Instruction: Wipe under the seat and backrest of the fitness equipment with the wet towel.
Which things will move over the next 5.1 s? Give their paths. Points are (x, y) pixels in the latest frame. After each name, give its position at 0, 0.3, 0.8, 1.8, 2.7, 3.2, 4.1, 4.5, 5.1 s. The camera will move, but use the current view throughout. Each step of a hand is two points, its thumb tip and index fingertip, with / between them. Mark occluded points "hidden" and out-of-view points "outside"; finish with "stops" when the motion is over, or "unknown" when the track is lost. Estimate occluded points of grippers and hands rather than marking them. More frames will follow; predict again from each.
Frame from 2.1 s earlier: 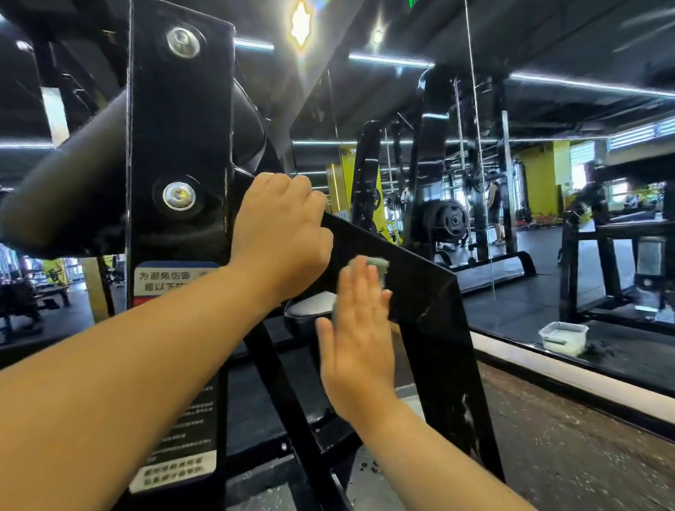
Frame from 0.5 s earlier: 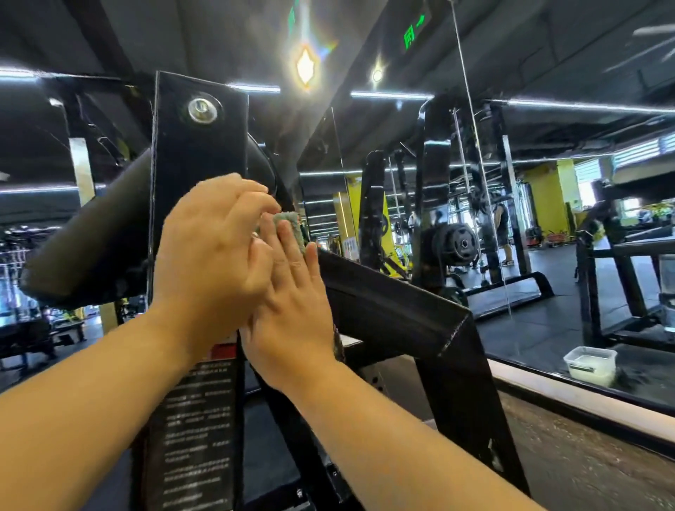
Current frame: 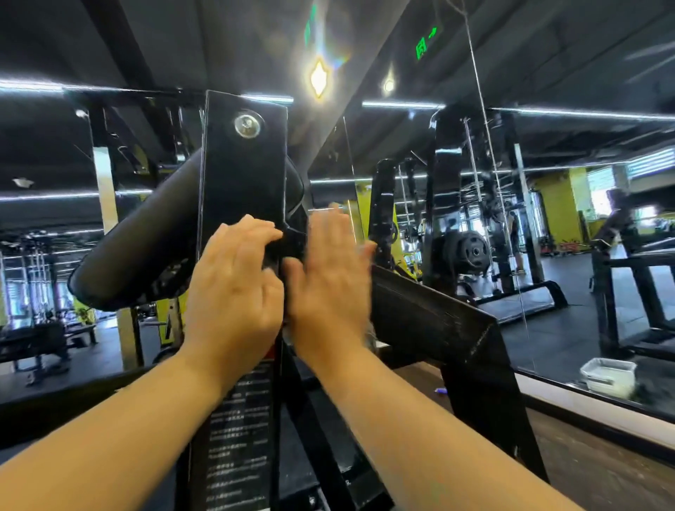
grey-green towel: (364, 258) (385, 268) (456, 346) (389, 294) (349, 291) (434, 312) (543, 465) outside (549, 490)
left hand: (268, 266)/(276, 231) (288, 276)/(294, 251) (439, 299)/(414, 247) (314, 278)/(359, 271) (297, 279)/(302, 247) (416, 317)/(411, 285) (471, 440)/(459, 401) (481, 422)/(473, 383) (495, 429)/(509, 373)
right hand: (295, 256)/(326, 210) (363, 309)/(374, 265) (444, 293)/(432, 287) (395, 256)/(414, 227) (316, 291)/(327, 242) (410, 314)/(432, 276) (532, 457)/(563, 452) outside/(568, 491) (540, 478)/(567, 480)

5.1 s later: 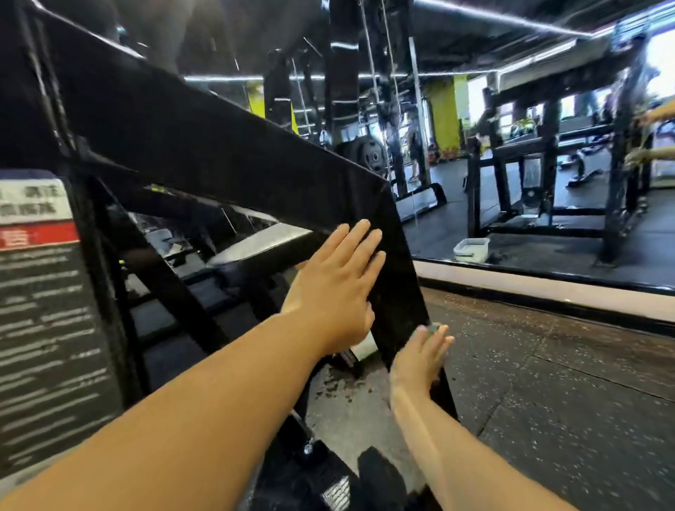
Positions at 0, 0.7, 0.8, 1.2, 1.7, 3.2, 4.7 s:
grey-green towel: (430, 333) (412, 308) (412, 340) (415, 293) (416, 291) (434, 371) (478, 487)
left hand: (385, 289)/(398, 234) (390, 305)/(393, 265) (394, 311)/(394, 275) (367, 276)/(366, 242) (372, 278)/(367, 245) (426, 361)/(421, 334) (426, 409)/(428, 393)
right hand: (424, 325)/(443, 322) (397, 310)/(417, 279) (398, 351)/(412, 316) (395, 283)/(424, 260) (396, 280)/(423, 259) (411, 373)/(433, 344) (474, 479)/(485, 492)

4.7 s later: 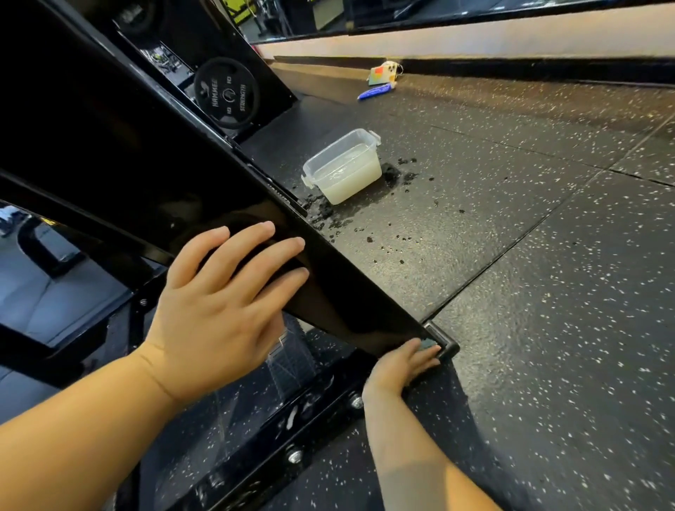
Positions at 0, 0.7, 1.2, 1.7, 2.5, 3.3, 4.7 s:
grey-green towel: (426, 346) (394, 314) (365, 282) (326, 239) hidden hidden hidden
left hand: (272, 290)/(294, 261) (270, 290)/(290, 265) (261, 299)/(284, 274) (52, 236)/(79, 163) unknown
right hand: (419, 341)/(438, 349) (375, 301)/(417, 300) unknown

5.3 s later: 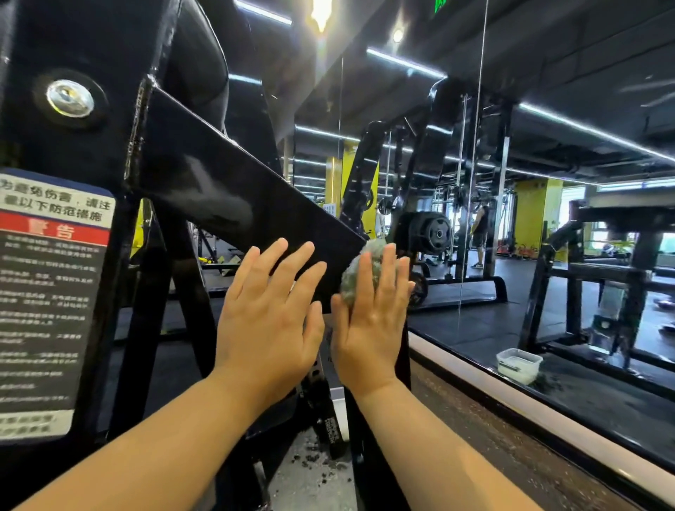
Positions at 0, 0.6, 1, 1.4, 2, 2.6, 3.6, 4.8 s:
grey-green towel: (366, 271) (371, 382) (334, 377) (353, 338) outside (366, 497) outside outside
left hand: (318, 299)/(316, 264) (343, 379)/(341, 343) (335, 352)/(322, 324) (361, 343)/(327, 314) (364, 489)/(347, 466) (360, 478)/(353, 468) (363, 477)/(379, 489) outside
right hand: (339, 286)/(369, 247) (356, 408)/(368, 364) (321, 406)/(317, 361) (396, 310)/(386, 291) (405, 404)/(386, 387) (402, 415)/(393, 388) (426, 426)/(398, 416) outside

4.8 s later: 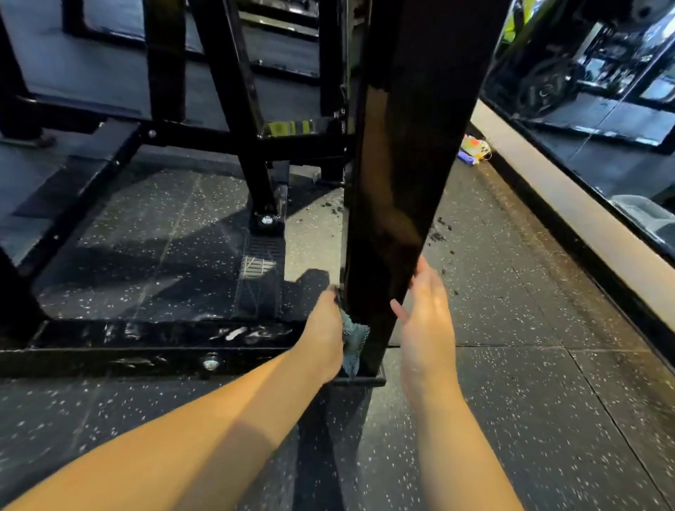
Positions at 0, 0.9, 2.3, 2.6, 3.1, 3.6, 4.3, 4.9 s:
grey-green towel: (350, 337) hidden hidden outside hidden outside outside outside

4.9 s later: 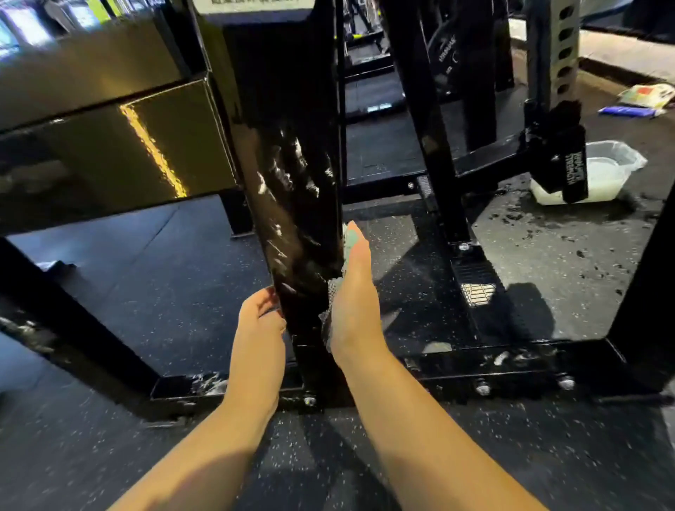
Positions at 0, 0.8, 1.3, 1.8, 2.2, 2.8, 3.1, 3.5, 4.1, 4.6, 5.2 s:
grey-green towel: (340, 279) (347, 359) (482, 363) (470, 362) (393, 377) (458, 365) (518, 355) (449, 372) (452, 367) (560, 341) (421, 371)
left hand: (282, 308)/(284, 281) (301, 370)/(300, 356) (371, 402)/(361, 360) (378, 399)/(363, 360) (371, 397)/(363, 351) (406, 379)/(389, 355) (420, 385)/(402, 353) (420, 392)/(403, 353) (406, 400)/(395, 362) (398, 402)/(388, 364) (356, 409)/(364, 390)
right hand: (345, 232)/(324, 224) (350, 345)/(343, 330) (447, 355)/(460, 350) (444, 374)/(459, 356) (359, 388)/(353, 350) (424, 377)/(435, 340) (505, 368)/(506, 335) (419, 388)/(423, 351) (419, 383)/(430, 346) (530, 347)/(547, 343) (395, 402)/(403, 359)

